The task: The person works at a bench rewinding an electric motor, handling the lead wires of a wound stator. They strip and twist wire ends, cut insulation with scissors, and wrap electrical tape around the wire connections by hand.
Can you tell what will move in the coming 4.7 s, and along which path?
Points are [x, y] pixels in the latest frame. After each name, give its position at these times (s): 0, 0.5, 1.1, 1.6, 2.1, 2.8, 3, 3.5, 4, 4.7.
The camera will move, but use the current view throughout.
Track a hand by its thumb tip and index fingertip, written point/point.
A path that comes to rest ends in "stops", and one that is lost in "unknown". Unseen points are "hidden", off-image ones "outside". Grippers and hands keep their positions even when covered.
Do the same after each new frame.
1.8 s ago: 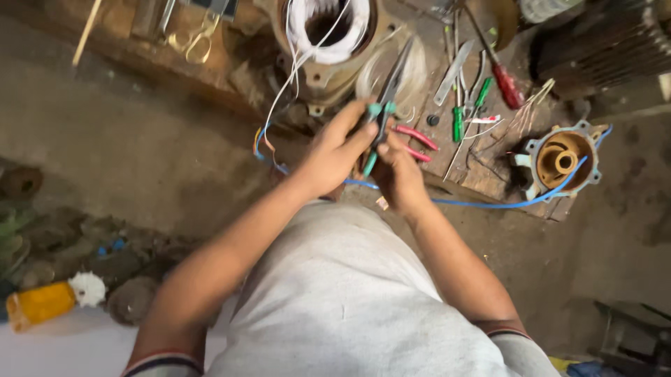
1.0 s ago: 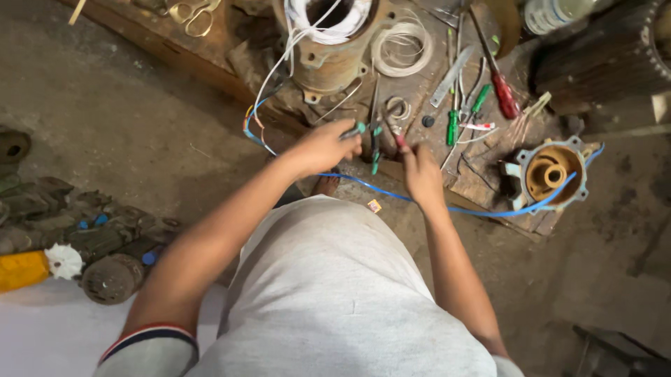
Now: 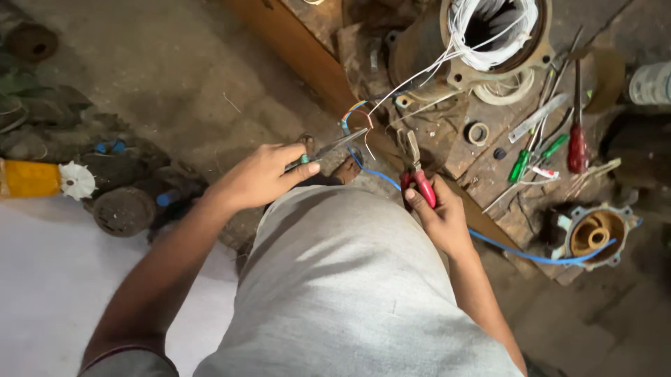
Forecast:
green-handled long-nose pliers: [320, 153] [331, 138] [337, 144] [348, 147] [350, 148] [353, 154] [351, 157] [355, 157] [351, 159] [357, 160]
red-handled pliers: [416, 171] [400, 174] [401, 178] [411, 182] [409, 191] [411, 199] [416, 199] [420, 200] stops
spliced red and white lead wire: [369, 118] [378, 119] [384, 129] [388, 133] [391, 137] [398, 142] [396, 144] [401, 144] [394, 144] [393, 145]
left hand: [316, 167]/[300, 163] [327, 149]/[305, 145] [332, 155]/[326, 149] [342, 157]/[322, 156] [343, 157]/[323, 152] [346, 162]/[326, 158] [344, 167]/[323, 164] [347, 167]/[331, 162] [343, 169]/[323, 164] [347, 172]/[329, 167]
right hand: [408, 193]/[417, 195] [393, 196]/[409, 194] [394, 199]/[408, 189] [403, 196]/[422, 196] [399, 218]/[419, 197] [391, 239]/[401, 213] [411, 225]/[429, 198] [401, 237]/[418, 201] [424, 211]/[435, 202] [422, 216]/[432, 204]

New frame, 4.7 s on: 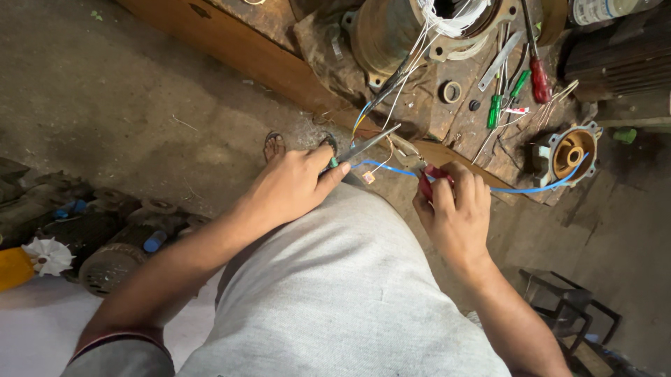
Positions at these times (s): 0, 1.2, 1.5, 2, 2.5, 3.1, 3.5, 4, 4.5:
green-handled long-nose pliers: [350, 154] [354, 156] [352, 158] [356, 160] [352, 154] [454, 154] [466, 157] [397, 153] [363, 142]
red-handled pliers: [421, 169] [415, 182] [431, 183] [428, 170] [427, 171] [446, 90] stops
spliced red and white lead wire: [385, 131] [390, 134] [386, 135] [387, 135] [379, 127] [358, 111] [348, 110] [351, 125] [346, 133]
left hand: [345, 169]/[324, 169] [348, 169]/[324, 166] [348, 170]/[324, 167] [351, 171]/[328, 170] [343, 167]/[324, 167] [426, 177]/[411, 159] [348, 115]/[344, 115] [351, 140]/[344, 139] [347, 141]/[343, 136]
right hand: [424, 187]/[432, 174] [434, 189]/[418, 195] [428, 215]/[439, 201] [431, 188]/[436, 177] [430, 185]/[440, 176] [448, 125]/[406, 117] [422, 179]/[417, 137] [385, 162]/[380, 136] [359, 148]/[351, 125]

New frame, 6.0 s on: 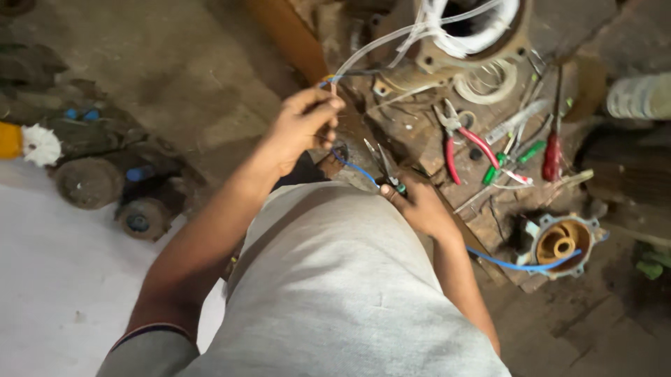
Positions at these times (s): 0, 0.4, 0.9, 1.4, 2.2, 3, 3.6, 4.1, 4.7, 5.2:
green-handled long-nose pliers: [392, 178] [451, 188] [494, 185] [482, 185] stops
black electrical tape roll: [465, 119] [465, 119] [465, 119] [464, 121] [446, 131] [384, 145] [370, 141] [350, 145] [368, 106] [478, 146]
spliced red and white lead wire: [334, 89] [323, 92] [327, 90] [338, 103] [344, 96] [336, 58] [336, 58] [336, 58] [349, 91] [383, 78]
left hand: [338, 107]/[339, 106] [316, 98]/[315, 101] [314, 106]/[316, 102] [330, 126]/[343, 112] [351, 110]/[352, 111] [298, 24]/[301, 30] [345, 146]/[361, 114] [336, 142]/[338, 127] [333, 114]/[347, 91] [372, 108]/[385, 91]
right hand: [379, 190]/[391, 182] [433, 189]/[454, 181] [472, 177]/[498, 164] [466, 95]/[470, 107] [434, 145]/[439, 143] [370, 161]/[376, 158] [359, 171]/[367, 160] [327, 171]/[370, 128] [363, 125]/[367, 98] [515, 186]/[468, 117]

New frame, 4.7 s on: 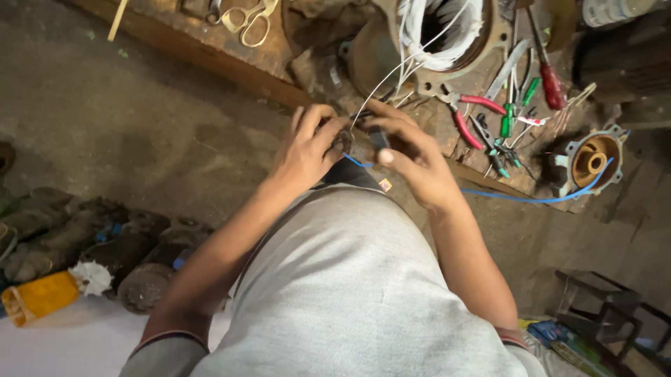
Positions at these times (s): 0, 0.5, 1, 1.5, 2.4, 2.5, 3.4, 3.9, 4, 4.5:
black electrical tape roll: [379, 141] [504, 154] [492, 155] [482, 164] [500, 155] [499, 155] [494, 167] [471, 156] [457, 132] [438, 115]
spliced red and white lead wire: [351, 130] [406, 143] [427, 156] [417, 153] [418, 159] [419, 159] [412, 148] [390, 155] [394, 153] [392, 166]
left hand: [339, 148]/[344, 124] [392, 152]/[398, 133] [416, 161]/[424, 134] [396, 169]/[414, 157] [416, 167]/[416, 139] [416, 167]/[418, 140] [407, 153]/[402, 155] [399, 163]/[395, 138] [395, 162]/[391, 142] [386, 175]/[380, 161]
right hand: [382, 159]/[371, 130] [552, 175]/[481, 127] [537, 177]/[474, 125] [525, 185]/[462, 136] [552, 169]/[475, 131] [553, 169]/[477, 129] [537, 185]/[473, 143] [487, 171]/[458, 134] [448, 134]/[455, 117] [442, 115]/[449, 106]

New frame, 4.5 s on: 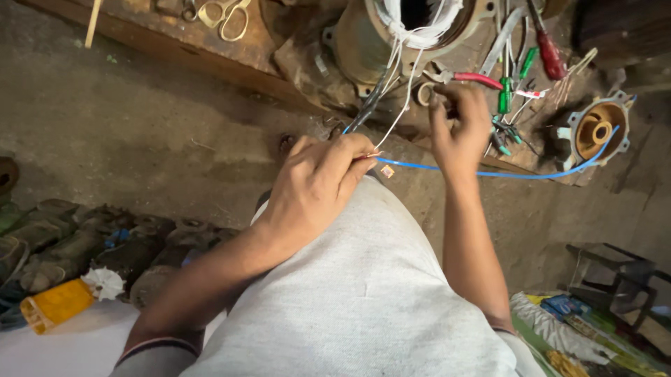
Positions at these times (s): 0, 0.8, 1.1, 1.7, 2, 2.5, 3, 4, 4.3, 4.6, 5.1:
black electrical tape roll: [428, 95] [422, 95] [422, 95] [430, 93] [436, 96] [529, 110] [448, 126] [426, 149] [409, 157] [413, 163] [418, 168]
spliced red and white lead wire: [373, 153] [385, 154] [376, 153] [363, 130] [367, 136] [408, 111] [373, 132] [380, 144] [380, 139] [387, 144] [385, 144]
left hand: [374, 163]/[365, 149] [371, 163]/[377, 147] [372, 164]/[367, 147] [362, 133]/[357, 137] [366, 150]/[361, 140] [370, 139]/[365, 111] [346, 152]/[342, 140] [375, 182]/[378, 166] [405, 186]/[380, 150] [411, 188]/[388, 156] [402, 180]/[390, 169]
right hand: [432, 95]/[438, 85] [400, 160]/[409, 148] [495, 120]/[505, 128] [413, 96]/[425, 76] [440, 91]/[433, 87] [547, 132]/[508, 89] [470, 146]/[449, 133] [420, 183]/[418, 126] [424, 179]/[425, 161] [424, 184]/[425, 169] [427, 185]/[426, 173]

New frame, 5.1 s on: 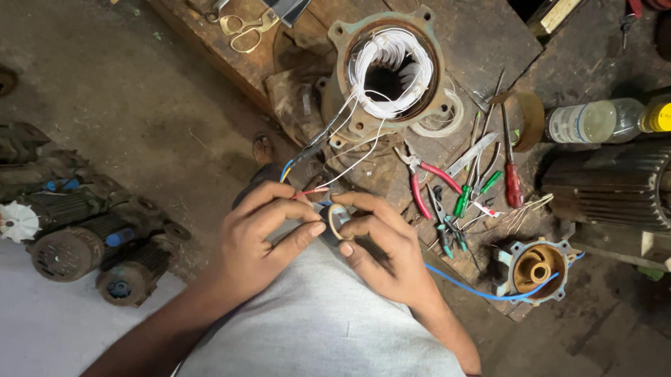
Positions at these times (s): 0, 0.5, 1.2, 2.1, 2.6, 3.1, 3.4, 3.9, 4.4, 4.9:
black electrical tape roll: [335, 222] [335, 227] [338, 226] [372, 231] [373, 227] [379, 231] [383, 229] [377, 221] [344, 217] [351, 214]
spliced red and white lead wire: [318, 190] [317, 191] [318, 193] [323, 198] [327, 201] [332, 200] [335, 202] [332, 192] [323, 189] [328, 194]
left hand: [320, 229]/[313, 214] [315, 226]/[291, 192] [308, 218]/[292, 185] [312, 221]/[302, 194] [315, 221]/[306, 194] [311, 218]/[303, 195] [314, 217]/[309, 201] [306, 208]/[304, 195] [296, 206]/[292, 192] [302, 209]/[300, 196]
right hand: [343, 245]/[346, 233] [345, 246]/[350, 238] [346, 246]/[351, 237] [415, 228]/[378, 234] [411, 225]/[375, 233] [420, 231]/[384, 237] [425, 231]/[388, 234] [418, 225]/[386, 228] [377, 222]/[356, 225] [382, 216]/[358, 217]

